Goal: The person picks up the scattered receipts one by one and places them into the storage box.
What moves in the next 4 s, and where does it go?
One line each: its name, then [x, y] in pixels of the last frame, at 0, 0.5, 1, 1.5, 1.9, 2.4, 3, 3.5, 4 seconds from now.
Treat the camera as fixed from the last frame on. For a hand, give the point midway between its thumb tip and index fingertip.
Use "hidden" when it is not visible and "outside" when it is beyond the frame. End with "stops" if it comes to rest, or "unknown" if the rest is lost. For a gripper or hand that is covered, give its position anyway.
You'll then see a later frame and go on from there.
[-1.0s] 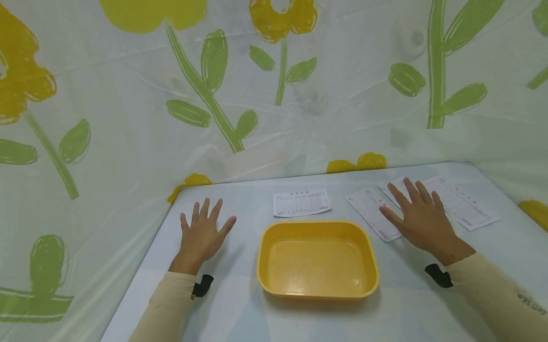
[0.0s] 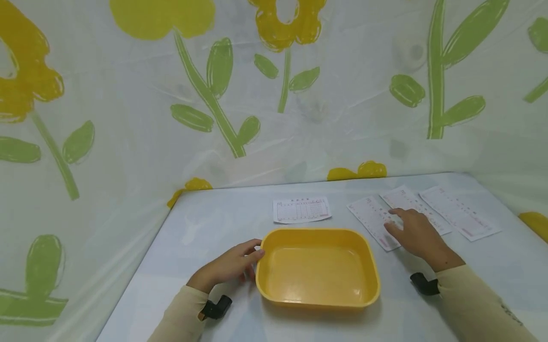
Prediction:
right hand: [388, 222] [391, 230] [391, 233] [391, 232] [390, 231] [389, 230] [388, 229] [387, 227] [385, 226]

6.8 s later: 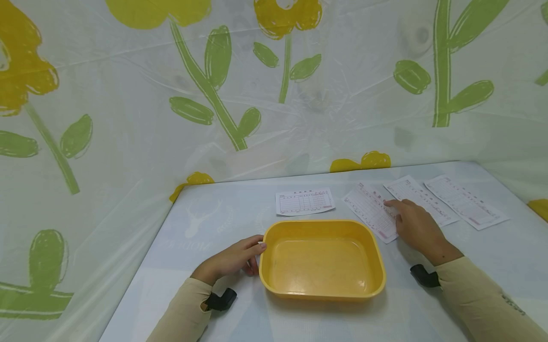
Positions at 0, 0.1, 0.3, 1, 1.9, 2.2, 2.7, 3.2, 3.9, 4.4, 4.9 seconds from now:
white paper receipt with red print: [373, 212] [373, 212] [373, 210] [371, 203] [370, 199] [369, 198] [365, 197] [361, 198] [352, 204] [345, 213] [336, 219]
right hand: [390, 212] [390, 211] [390, 208] [392, 203] [393, 199] [394, 197] [390, 196] [387, 198] [378, 203] [370, 209] [361, 216]

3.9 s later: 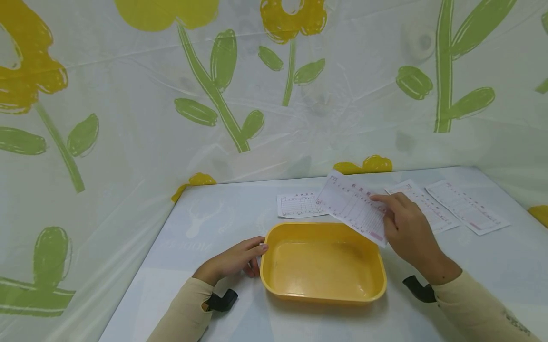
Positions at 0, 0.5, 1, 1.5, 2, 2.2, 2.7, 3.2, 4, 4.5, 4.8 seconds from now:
white paper receipt with red print: [355, 207] [347, 215] [338, 222] [331, 233] [326, 243] [324, 247] [322, 252] [323, 258] [323, 263] stops
right hand: [380, 206] [372, 212] [363, 218] [356, 228] [346, 237] [344, 240] [340, 247] [339, 251] [338, 256] stops

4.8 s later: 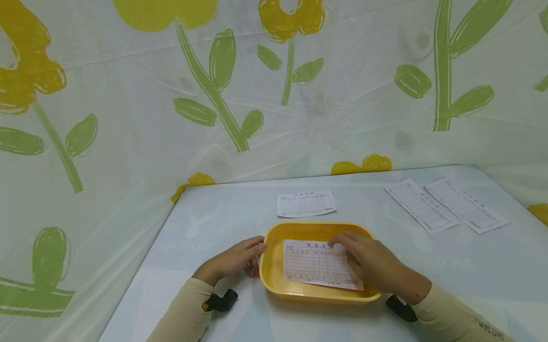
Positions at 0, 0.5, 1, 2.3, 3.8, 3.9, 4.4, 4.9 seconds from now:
white paper receipt with red print: [323, 264] [324, 264] [324, 265] [325, 272] [323, 275] stops
right hand: [337, 254] [337, 256] [337, 257] [334, 260] [337, 268] stops

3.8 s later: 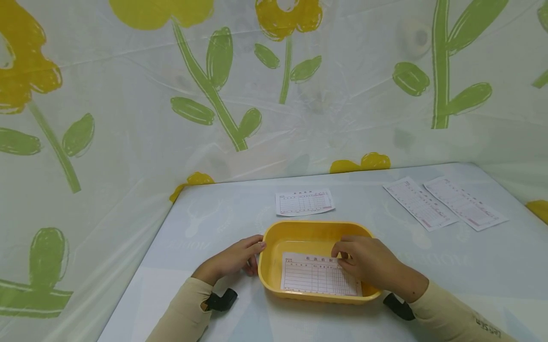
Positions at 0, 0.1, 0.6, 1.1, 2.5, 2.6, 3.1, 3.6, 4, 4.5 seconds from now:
right hand: [335, 266] [335, 266] [335, 267] [335, 267] [332, 263] [332, 263] [331, 261] [333, 241] [339, 204] [329, 199]

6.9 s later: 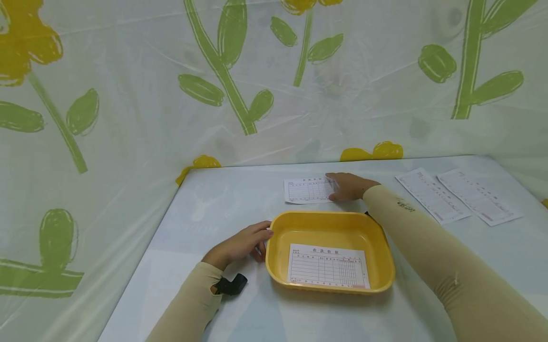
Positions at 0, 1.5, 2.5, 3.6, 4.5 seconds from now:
white paper receipt with red print: [313, 190] [317, 189] [330, 186] [344, 181] [346, 182]
right hand: [327, 187] [332, 187] [350, 182] [371, 176] [373, 181]

